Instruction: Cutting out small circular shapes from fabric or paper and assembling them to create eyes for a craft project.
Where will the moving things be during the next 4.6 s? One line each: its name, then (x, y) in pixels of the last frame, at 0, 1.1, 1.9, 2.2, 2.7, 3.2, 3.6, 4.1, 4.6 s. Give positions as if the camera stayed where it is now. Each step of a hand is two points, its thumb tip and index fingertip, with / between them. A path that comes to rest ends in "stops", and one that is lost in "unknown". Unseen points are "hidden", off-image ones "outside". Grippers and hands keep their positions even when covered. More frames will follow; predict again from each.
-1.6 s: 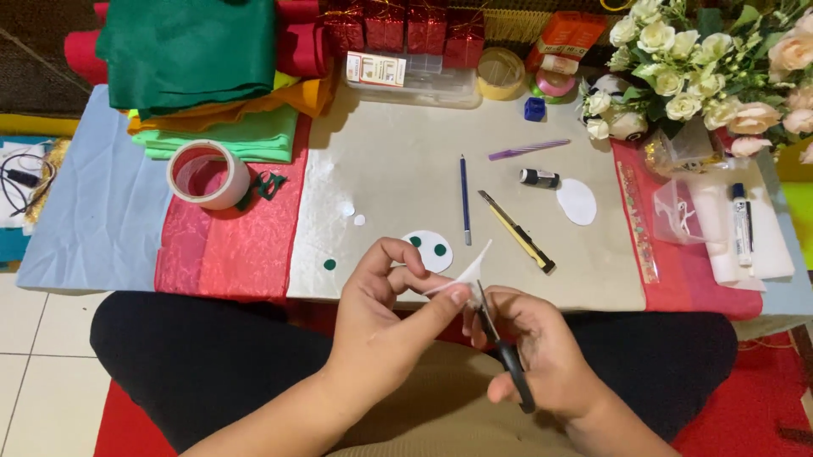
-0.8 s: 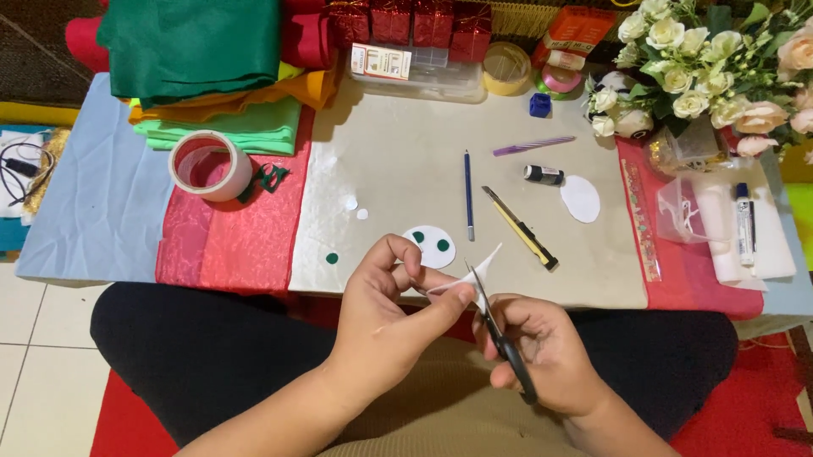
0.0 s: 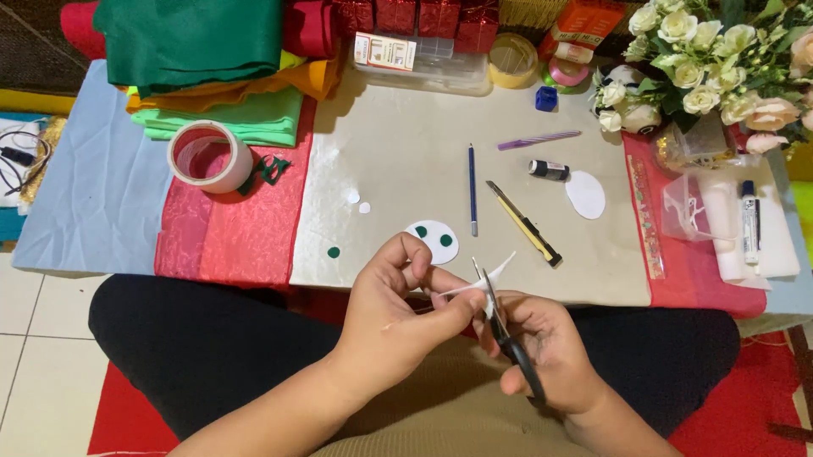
black-handled scissors: (504, 335) (505, 237) (528, 232) (485, 275) (485, 277) (485, 276) (488, 272) stops
small white felt piece: (481, 283) (458, 244) (465, 228) (468, 227) (469, 232) stops
left hand: (477, 297)/(417, 283) (450, 247)/(433, 219) (463, 233)/(465, 230) (460, 228)/(464, 232) (463, 234)/(468, 238) (466, 235)/(469, 239) (469, 236)/(470, 240) (471, 239)/(473, 237) (462, 237)/(466, 238)
right hand: (512, 383)/(495, 357) (470, 249)/(495, 226) (504, 237)/(503, 241) (465, 285)/(464, 285) (463, 290)/(469, 289) (464, 287)/(467, 285) (471, 288)/(477, 294) (463, 300)/(484, 303) (467, 290)/(494, 304)

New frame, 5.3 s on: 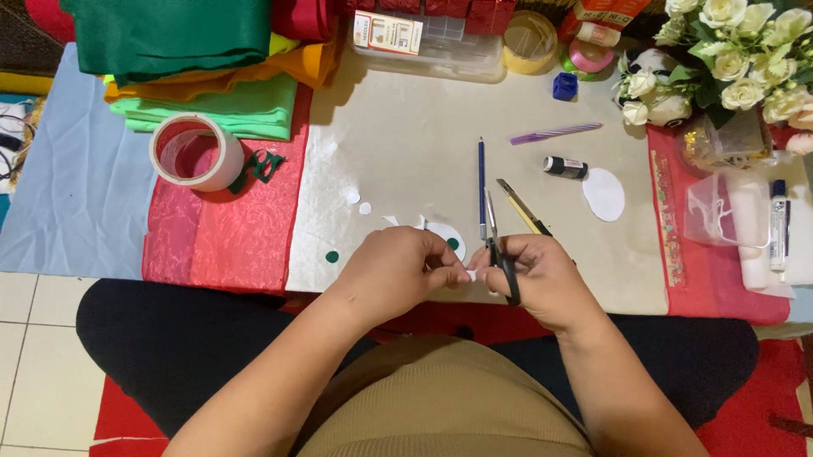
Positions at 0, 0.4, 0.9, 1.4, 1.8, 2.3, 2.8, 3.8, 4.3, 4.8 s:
black-handled scissors: (498, 251) (525, 239) (521, 243) (488, 295) (479, 293) (481, 290) (487, 290) (484, 303) (486, 305) (484, 294)
small white felt piece: (471, 274) (472, 251) (471, 252) (456, 245) (462, 251) (466, 252) (467, 254) (473, 270) (471, 271) (469, 251)
left hand: (459, 274)/(454, 276) (455, 259)/(460, 248) (468, 261)/(472, 256) (452, 242)/(453, 243) (457, 249)/(455, 253) (460, 252)/(456, 259) (464, 250)/(462, 253) (468, 274)/(466, 264) (466, 271)/(461, 270) (465, 256)/(465, 250)
right hand: (471, 273)/(476, 269) (487, 250)/(493, 248) (479, 255)/(486, 253) (460, 299)/(468, 301) (451, 299)/(468, 307) (452, 297)/(475, 311) (456, 304)/(482, 317) (458, 320)/(472, 321) (457, 322)/(483, 327) (453, 302)/(479, 319)

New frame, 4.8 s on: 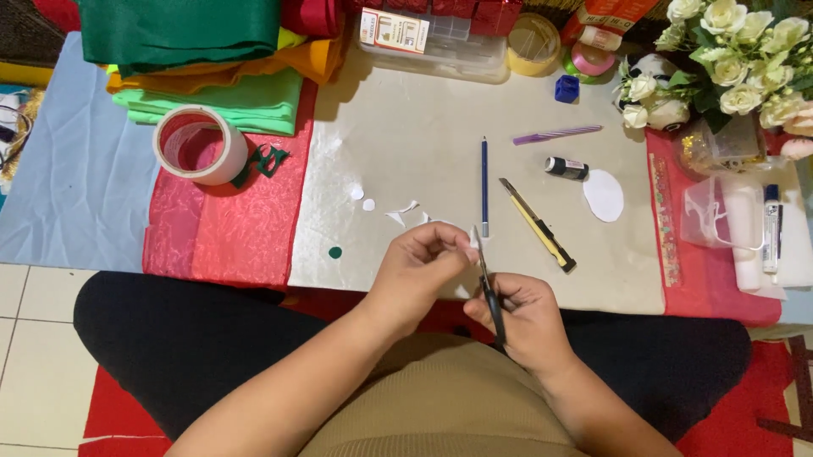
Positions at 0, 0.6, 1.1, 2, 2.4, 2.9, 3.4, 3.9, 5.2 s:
black-handled scissors: (489, 292) (537, 252) (564, 249) (599, 273) (586, 274) (584, 279) (572, 272) (491, 318) (507, 325)
small white felt piece: (475, 249) (478, 267) (491, 259) (503, 275) (492, 274) (489, 276) (487, 270) (467, 270) (483, 291)
left hand: (471, 254)/(472, 247) (464, 288)/(466, 278) (476, 287)/(475, 251) (487, 291)/(481, 266) (485, 290)/(487, 274) (483, 286)/(479, 284) (474, 280)/(473, 283) (462, 265)/(461, 266) (479, 287)/(474, 291)
right hand: (458, 299)/(484, 317) (479, 277)/(515, 237) (495, 265)/(538, 238) (516, 266)/(570, 248) (504, 267)/(559, 254) (506, 273)/(554, 257) (498, 274)/(544, 251) (463, 343)/(463, 313) (479, 355)/(503, 344)

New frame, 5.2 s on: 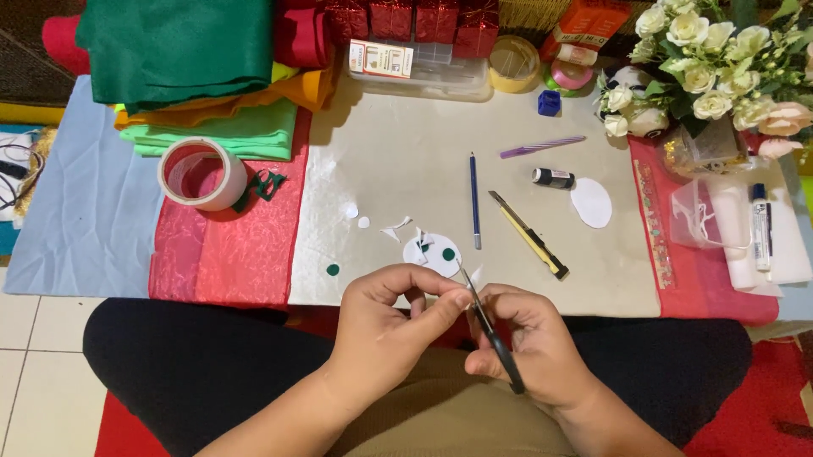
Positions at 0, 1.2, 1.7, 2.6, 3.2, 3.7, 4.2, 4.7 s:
black-handled scissors: (489, 330) (509, 308) (512, 313) (555, 304) (543, 231) (531, 199) stops
small white felt piece: (469, 300) (472, 297) (476, 302) (470, 297) (474, 312) (478, 307) (488, 320) (483, 333)
left hand: (464, 296)/(460, 300) (466, 294)/(463, 297) (466, 300)/(465, 306) (465, 299)/(464, 302) (469, 314)/(471, 314) (470, 315)/(473, 312) (474, 324)/(483, 323) (478, 323)/(484, 334)
right hand: (467, 362)/(492, 352) (476, 345)/(536, 306) (475, 348)/(541, 306) (511, 325)/(524, 309) (519, 270)/(556, 217) (512, 287)/(517, 282) (495, 315)/(495, 312) (491, 331)/(489, 334)

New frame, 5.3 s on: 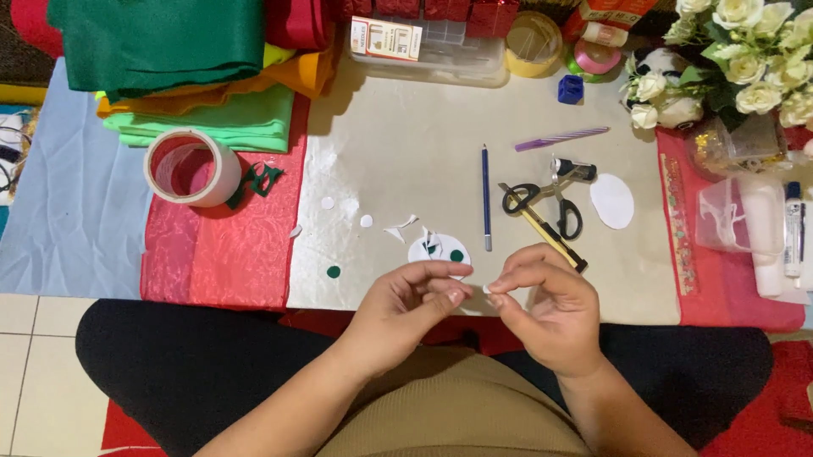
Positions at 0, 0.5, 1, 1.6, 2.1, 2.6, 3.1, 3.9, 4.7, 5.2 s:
small white felt piece: (486, 289) (474, 292) (459, 252) (457, 254) (459, 251) (458, 248) (460, 237) stops
white felt oval with green dots: (438, 256) (438, 256) (438, 256) (438, 256) (438, 256) (438, 256) (438, 256) (438, 256) (426, 241) (432, 246)
left hand: (466, 291)/(474, 279) (457, 284)/(461, 281) (427, 265)/(424, 262) (425, 268)/(425, 267) (426, 268)/(426, 267) (426, 268)/(426, 268) (423, 270)/(425, 269) (430, 311)/(430, 313) (446, 354)/(442, 355) (425, 309)/(425, 305)
right hand: (490, 292)/(492, 288) (474, 289)/(475, 287) (469, 251)/(464, 253) (471, 258)/(466, 260) (471, 261)/(463, 256) (466, 266)/(460, 260) (474, 259)/(464, 252) (446, 214)/(441, 210) (415, 228)/(395, 208) (438, 280)/(440, 270)

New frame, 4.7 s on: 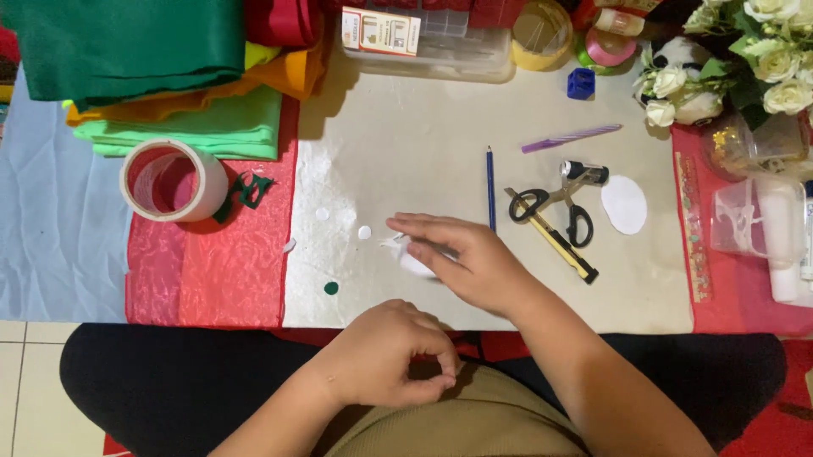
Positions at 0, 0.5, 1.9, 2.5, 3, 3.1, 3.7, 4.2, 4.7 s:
tiny white felt dot: hidden hidden hidden (440, 278) (453, 256) (444, 255) stops
white felt oval with green dots: (427, 259) (433, 260) (449, 263) stops
left hand: (451, 380)/(447, 383) (428, 335)/(428, 331) (431, 298)/(431, 298) (434, 277)/(432, 278) (421, 279)/(423, 269) (417, 280)/(422, 272) stops
right hand: (415, 246)/(393, 224) (439, 297)/(442, 286) (449, 301)/(449, 251) (442, 281)/(442, 271) (457, 262)/(461, 258) (450, 260)/(455, 256) (446, 254)/(450, 255) (461, 247)/(468, 242) (469, 257)/(445, 259)

